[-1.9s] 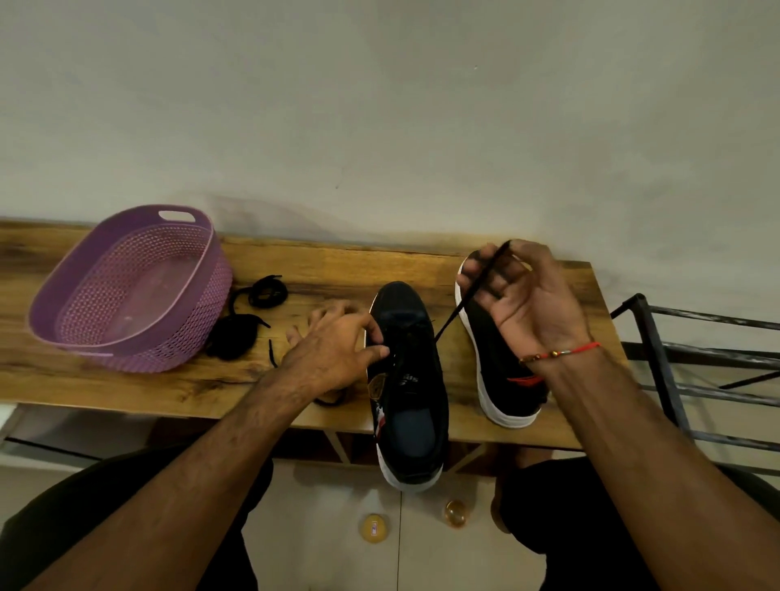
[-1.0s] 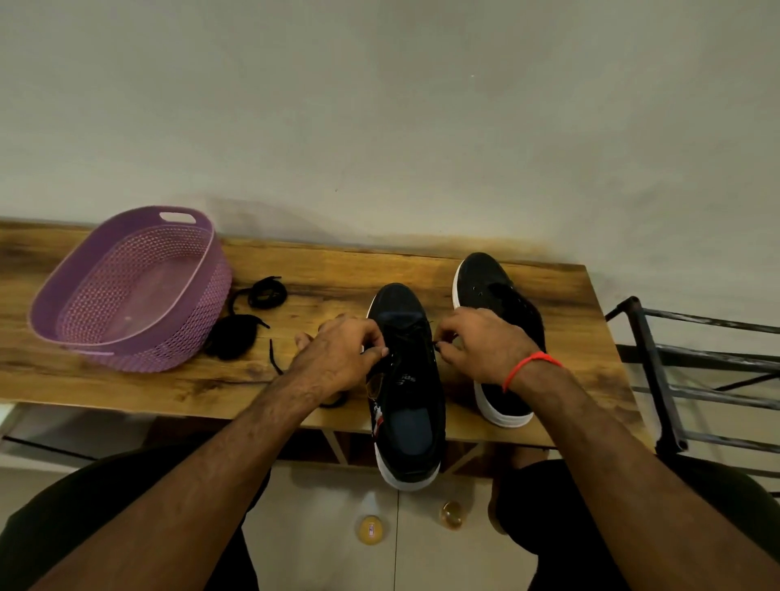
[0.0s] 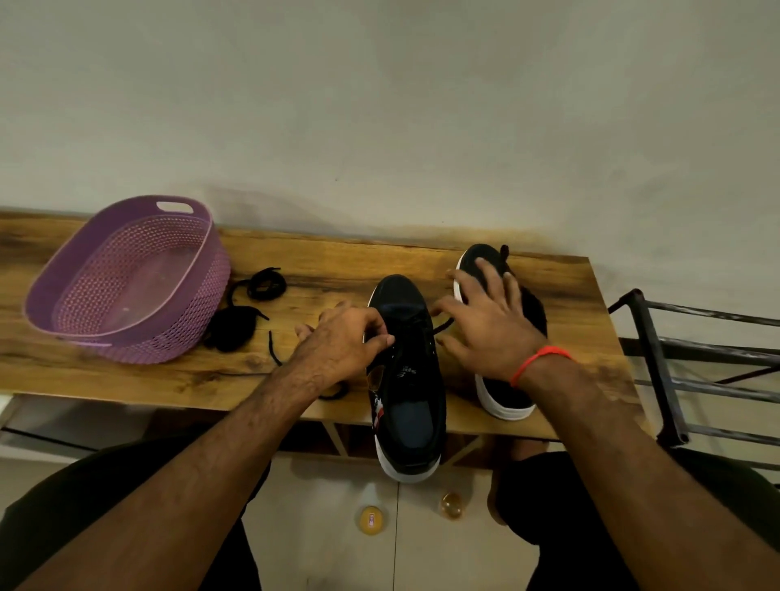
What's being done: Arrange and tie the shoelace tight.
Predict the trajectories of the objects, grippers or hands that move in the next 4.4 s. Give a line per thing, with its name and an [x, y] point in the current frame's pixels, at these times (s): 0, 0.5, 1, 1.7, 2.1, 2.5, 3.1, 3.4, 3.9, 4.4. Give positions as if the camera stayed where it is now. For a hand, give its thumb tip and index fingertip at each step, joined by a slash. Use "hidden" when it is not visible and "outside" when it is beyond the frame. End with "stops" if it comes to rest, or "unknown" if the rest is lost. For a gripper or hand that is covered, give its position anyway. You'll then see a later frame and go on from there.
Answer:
black shoelace: [424, 335] [422, 337] [420, 334] [407, 327] [405, 328] [406, 324] [410, 336] stops
left hand: [394, 333]/[388, 336] [396, 332]/[384, 339] [379, 325]/[374, 333] [398, 311]/[398, 309] [397, 311]/[394, 311] [394, 314]/[401, 308] [405, 329]/[404, 328] [405, 326]/[407, 326] [390, 332]/[390, 324] [391, 317]/[393, 317]
right hand: [438, 334]/[434, 313] [435, 336]/[434, 324] [443, 328]/[446, 332] [416, 324]/[415, 318] [415, 325]/[410, 321] [416, 315]/[416, 316] [418, 328]/[424, 331] [420, 329]/[426, 329] [421, 330]/[427, 328] [416, 335]/[425, 323]

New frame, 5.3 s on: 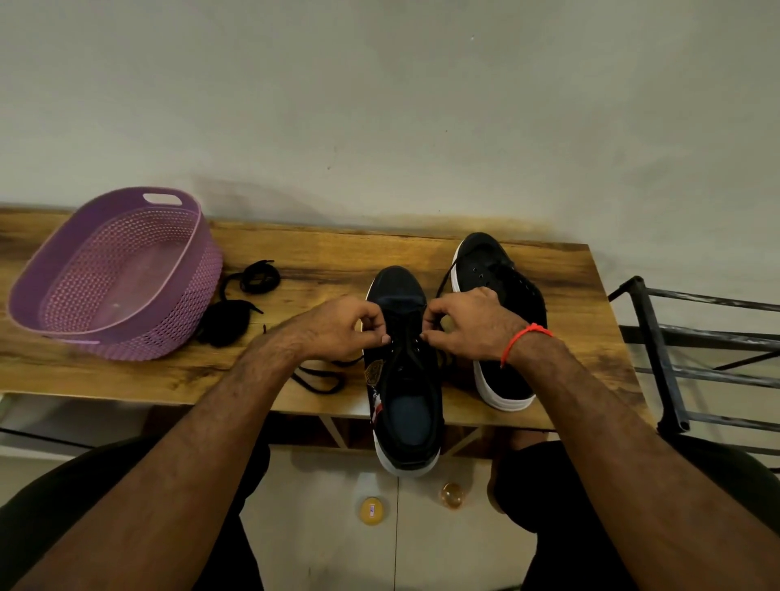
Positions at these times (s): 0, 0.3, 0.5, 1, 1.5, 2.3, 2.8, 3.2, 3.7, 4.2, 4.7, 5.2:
black shoelace: [402, 338] [399, 336] [399, 336] [393, 325] [371, 209] outside [474, 336] [444, 331] [442, 329] [435, 324] [473, 167] hidden
left hand: [389, 339]/[384, 342] [370, 333]/[359, 336] [383, 328]/[375, 335] [362, 298]/[358, 328] outside/[362, 89] unknown
right hand: [419, 328]/[424, 329] [425, 331]/[434, 328] [426, 330]/[435, 328] [432, 295]/[432, 290] outside/[454, 32] unknown

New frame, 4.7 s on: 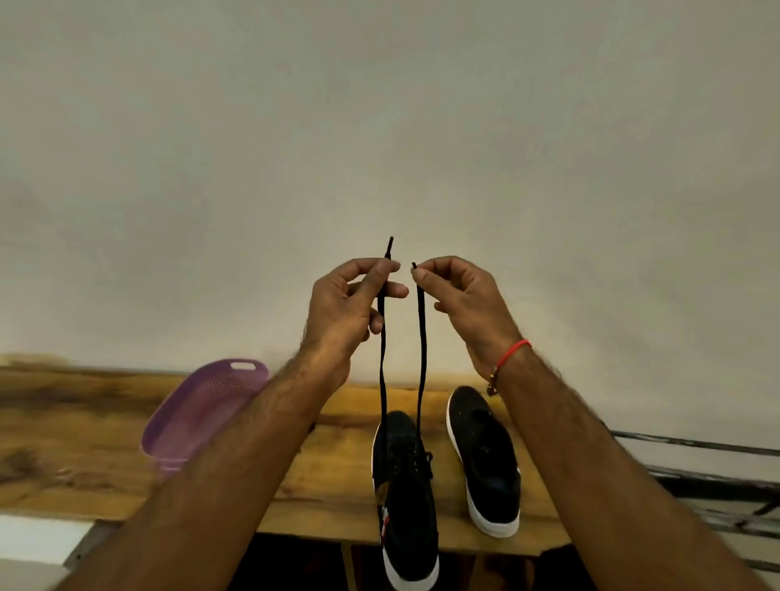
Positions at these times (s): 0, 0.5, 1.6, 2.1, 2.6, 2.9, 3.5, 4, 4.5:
black shoelace: [422, 366] [425, 308] [407, 463] [407, 466] [398, 468] [394, 470] [385, 465] [387, 468] [354, 443]
black sneaker with white sole: [405, 500] [405, 500] [405, 500] [405, 500] [402, 481] [402, 483] stops
left hand: [386, 264]/[394, 264] [410, 135]/[410, 143] [372, 465]/[373, 462] [379, 448]/[366, 438] [388, 461]/[390, 467] [386, 462]/[389, 466] [381, 453]/[384, 464] [387, 463]/[385, 463] [332, 420]/[318, 416]
right hand: [417, 272]/[416, 273] [436, 131]/[429, 139] [409, 430]/[409, 431] [409, 446]/[407, 448] [400, 457]/[400, 457] [395, 459]/[397, 458] [392, 455]/[388, 455] [388, 461]/[391, 458] [389, 462]/[389, 458]

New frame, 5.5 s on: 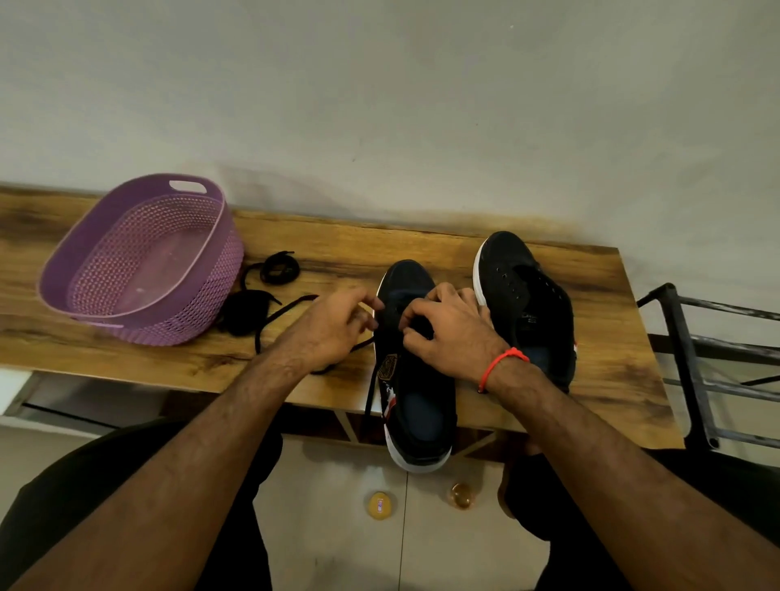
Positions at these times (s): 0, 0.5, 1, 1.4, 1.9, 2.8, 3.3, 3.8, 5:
black shoelace: [360, 344] [373, 364] [368, 339] [330, 296] [371, 283] [375, 244] [362, 256] [400, 284] [429, 332]
left hand: [362, 315]/[384, 310] [388, 348]/[385, 344] [384, 302]/[381, 297] [311, 222]/[314, 218] [382, 276]/[388, 269] [335, 236]/[329, 226] [313, 230]/[306, 228] [397, 273]/[398, 260] [426, 331]/[419, 329]
right hand: [399, 330]/[398, 323] [400, 327]/[389, 318] [396, 330]/[387, 308] [412, 291]/[408, 298] [416, 273]/[407, 272] [435, 268]/[428, 289] [411, 301]/[403, 291] [407, 358]/[435, 334] [450, 331]/[433, 329]

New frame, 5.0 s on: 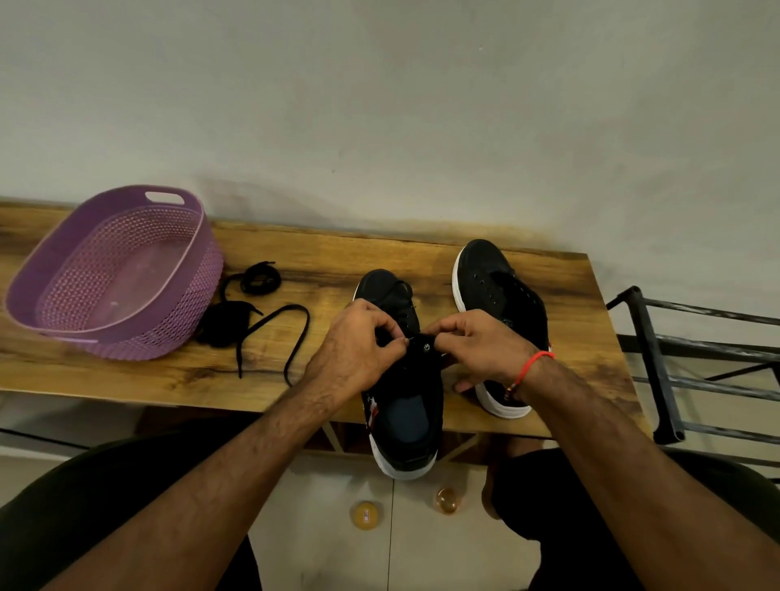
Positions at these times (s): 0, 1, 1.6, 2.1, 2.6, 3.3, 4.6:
black shoelace: [411, 338] [439, 307] [431, 307] [410, 329] [408, 333] [410, 285] outside
left hand: [408, 337]/[401, 336] [402, 339]/[385, 296] [397, 340]/[367, 285] [400, 342]/[368, 303] [377, 337]/[367, 347] [366, 183]/[379, 226] unknown
right hand: [430, 336]/[414, 335] [478, 264]/[472, 265] [455, 277]/[452, 276] [417, 328]/[408, 311] [430, 316]/[435, 315] [459, 174]/[446, 175] unknown

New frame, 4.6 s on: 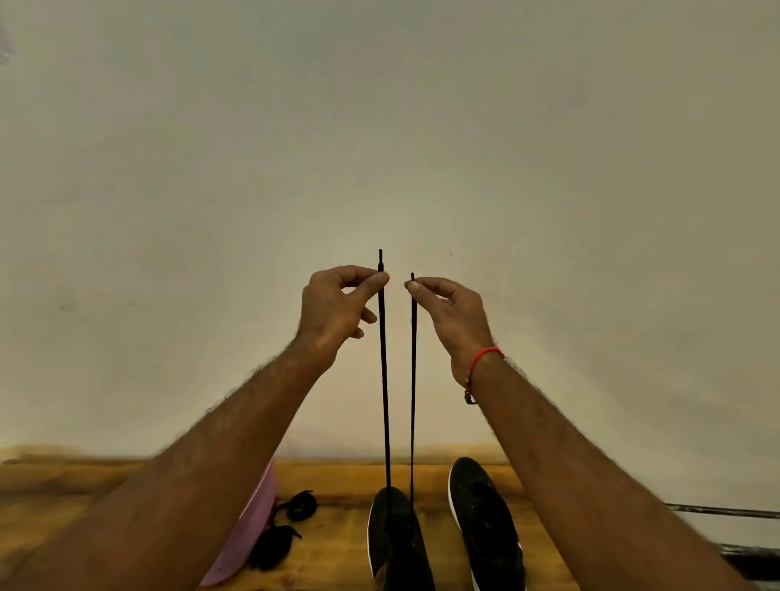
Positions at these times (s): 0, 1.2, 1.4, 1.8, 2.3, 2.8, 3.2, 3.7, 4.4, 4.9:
black shoelace: [400, 384] [393, 398] [382, 494] [410, 518] [390, 539] [387, 550] [387, 550] [350, 519] [342, 529] [352, 527]
left hand: [385, 273]/[380, 276] [346, 277]/[346, 282] [334, 330]/[331, 330] [369, 490]/[354, 479] [383, 552]/[385, 558] [385, 553]/[384, 553] [385, 545]/[388, 549] [308, 491]/[324, 487] [300, 504]/[291, 510] [384, 556]/[380, 553]
right hand: [410, 281]/[410, 281] [430, 280]/[426, 282] [431, 339]/[422, 335] [419, 501]/[417, 501] [396, 537]/[394, 534] [389, 547]/[392, 544] [386, 548]/[393, 545] [395, 544]/[399, 538] [410, 570]/[396, 492] [408, 569]/[397, 491]

